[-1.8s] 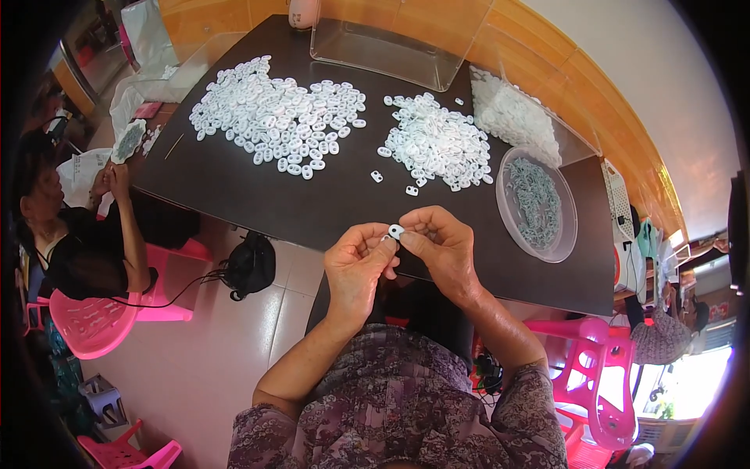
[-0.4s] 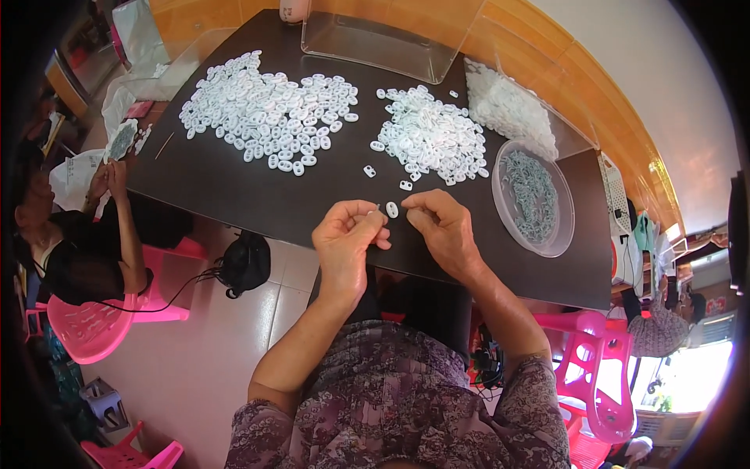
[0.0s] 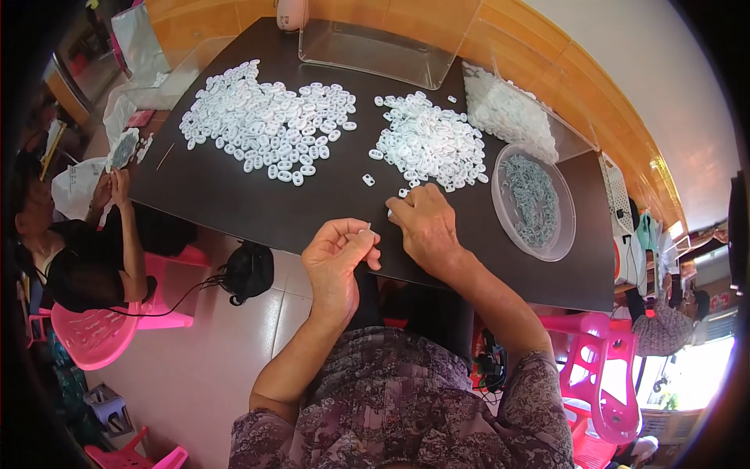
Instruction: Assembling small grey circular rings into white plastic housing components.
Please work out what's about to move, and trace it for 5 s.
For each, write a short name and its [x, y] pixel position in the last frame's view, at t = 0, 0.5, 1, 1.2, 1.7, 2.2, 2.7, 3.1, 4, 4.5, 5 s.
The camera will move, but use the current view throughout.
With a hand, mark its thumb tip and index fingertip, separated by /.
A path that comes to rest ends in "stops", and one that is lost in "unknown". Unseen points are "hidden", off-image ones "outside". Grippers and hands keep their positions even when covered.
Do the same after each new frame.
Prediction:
white oval plastic housing: [390, 212] [394, 238] [402, 236] [401, 236] [394, 240] [391, 240] [389, 241] [389, 245] stops
white two-hole plastic insert: [374, 225] [373, 232] [385, 247] [387, 250] [385, 253] [385, 253] [385, 252] [385, 251] [391, 255] stops
left hand: [366, 232]/[366, 226] [376, 232]/[376, 226] [391, 250]/[388, 237] [393, 253]/[385, 231] [389, 256]/[380, 232] [386, 255]/[378, 231] [386, 254]/[378, 232] [388, 252]/[382, 231] [388, 256]/[384, 232] [386, 258]/[386, 238] [384, 262]/[383, 236]
right hand: [400, 216]/[396, 212] [400, 241]/[398, 234] [410, 235]/[403, 226] [411, 233]/[404, 225] [404, 236]/[398, 231] [400, 236]/[394, 231] [397, 237]/[392, 232] [399, 242]/[393, 237] [399, 259]/[396, 242] stops

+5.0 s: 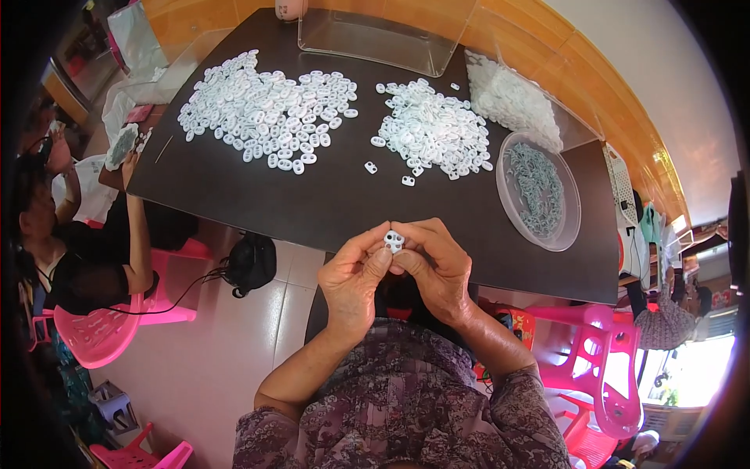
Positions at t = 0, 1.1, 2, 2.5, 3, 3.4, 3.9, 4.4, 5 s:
white oval plastic housing: [394, 238] [388, 251] [380, 252] [384, 258] [377, 260] [376, 259] [398, 234] [559, 57] hidden
left hand: [387, 252]/[386, 225] [382, 261]/[382, 242] [369, 259]/[374, 247] [373, 262]/[377, 250] [365, 267]/[367, 253] [365, 265]/[368, 255] [372, 239]/[380, 220] [366, 179]/[367, 178] [353, 185]/[360, 180]
right hand: [400, 253]/[397, 228] [390, 256]/[394, 237] [380, 258]/[386, 238] [379, 263]/[389, 243] [373, 267]/[381, 246] [377, 260]/[378, 245] [406, 235]/[407, 222] [563, 58]/[565, 56] [535, 158]/[534, 152]

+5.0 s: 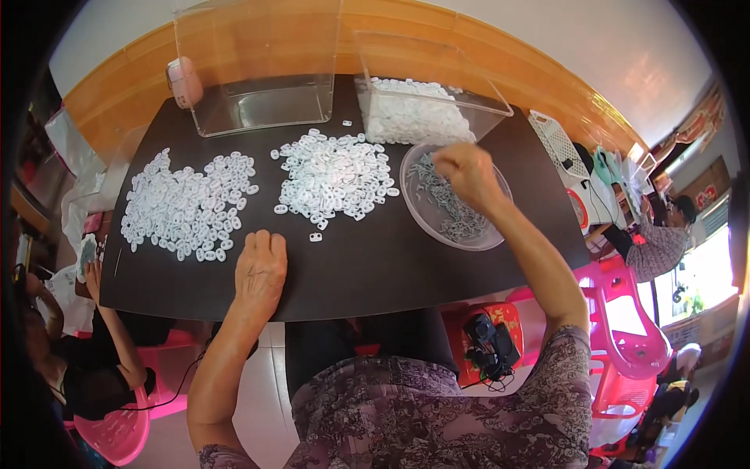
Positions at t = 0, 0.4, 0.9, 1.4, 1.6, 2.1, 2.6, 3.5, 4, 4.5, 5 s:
small grey metal spring: hidden hidden hidden hidden hidden [429, 198] [375, 245] [359, 228] [357, 241] [327, 280] [325, 287]
left hand: [274, 255]/[277, 249] [309, 279]/[307, 278] [317, 292]/[315, 276] [323, 299]/[323, 286] [324, 300]/[323, 287] [329, 297]/[329, 286] [363, 262]/[366, 246] [331, 232]/[329, 230] [316, 239]/[315, 245] [318, 280]/[321, 279] [319, 287]/[321, 289]
right hand: [440, 166]/[438, 160] [422, 197]/[430, 200] [427, 196]/[430, 199] [427, 200]/[428, 200] [428, 203]/[429, 202] [433, 198]/[435, 190] [386, 245]/[384, 232] [365, 227]/[364, 218] [367, 240]/[363, 234] [335, 278]/[331, 274] [331, 285]/[329, 279]

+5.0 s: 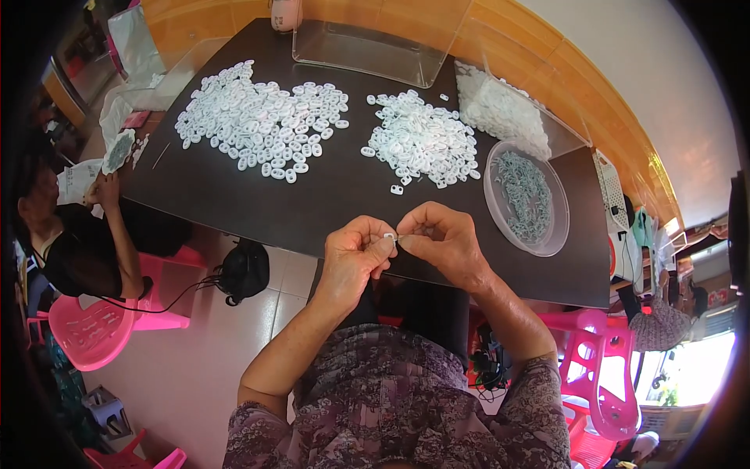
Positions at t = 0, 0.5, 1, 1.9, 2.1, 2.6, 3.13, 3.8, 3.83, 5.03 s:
white two-hole plastic insert: [389, 237] [387, 237] [381, 230] [369, 224] [361, 220] [359, 215] [358, 216] [369, 226] [370, 227] [372, 234]
white oval plastic housing: [368, 151] [368, 151] [368, 151] [368, 151] [368, 151] hidden hidden [388, 209] [388, 211] [378, 228]
small grey metal spring: [397, 239] hidden hidden hidden [370, 219] [367, 212] [366, 214] [379, 223] [380, 224] hidden
left hand: [393, 237]/[393, 240] [391, 242]/[392, 243] [382, 232]/[384, 230] [371, 225]/[375, 222] [362, 220]/[366, 217] [357, 216]/[361, 211] [357, 218]/[361, 211] [372, 229]/[374, 218] [373, 229]/[375, 219] [377, 234]/[377, 222]
right hand: [405, 239]/[404, 232] [400, 239]/[398, 233] [394, 231]/[393, 226] [383, 224]/[387, 224] [381, 209]/[383, 209] [379, 161]/[373, 156] [375, 170]/[374, 164] [396, 206]/[389, 203] [396, 208]/[389, 204] [388, 227]/[383, 221]

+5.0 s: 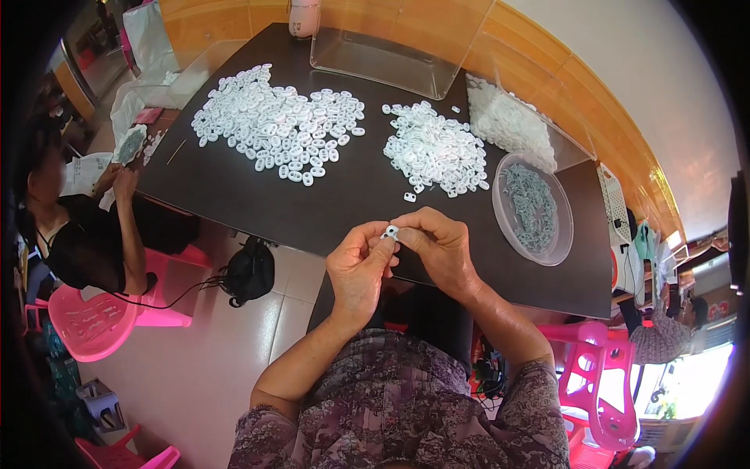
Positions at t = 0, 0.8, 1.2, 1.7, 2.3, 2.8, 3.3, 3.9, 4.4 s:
white two-hole plastic insert: [386, 238] [394, 241] [402, 242] [400, 244] [403, 253] [410, 263] [407, 270] stops
white oval plastic housing: [393, 232] [396, 232] [404, 234] [401, 236] [403, 245] [416, 255] [411, 263] stops
left hand: [391, 238]/[391, 227] [387, 234]/[391, 222] [392, 239]/[395, 223] [392, 242]/[395, 223] [389, 248]/[394, 235] [400, 259]/[405, 241] [397, 267]/[400, 251] stops
right hand: [401, 232]/[396, 226] [401, 249]/[402, 229] [405, 251]/[408, 230] [402, 253]/[405, 230] [403, 255]/[408, 234] [410, 267]/[420, 243] [403, 272]/[416, 251] [400, 275]/[417, 248] [398, 277]/[415, 255]

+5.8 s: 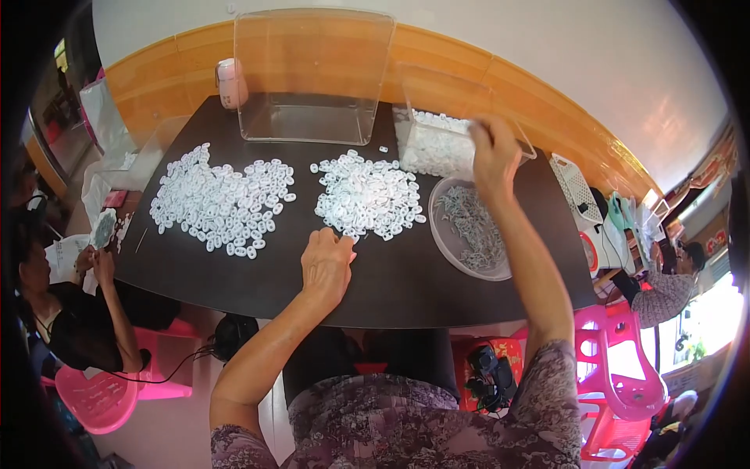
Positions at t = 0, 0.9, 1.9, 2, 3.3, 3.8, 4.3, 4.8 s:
small grey metal spring: hidden hidden [351, 277] [351, 277] [349, 288] stops
left hand: [351, 253]/[348, 246] [351, 276]/[352, 276] [341, 276]/[344, 275] [342, 276]/[346, 275] [341, 287]/[345, 286] stops
right hand: [472, 129]/[471, 125] [379, 235]/[374, 234] [358, 280]/[359, 271] [357, 281]/[357, 272] [352, 289]/[353, 281] stops

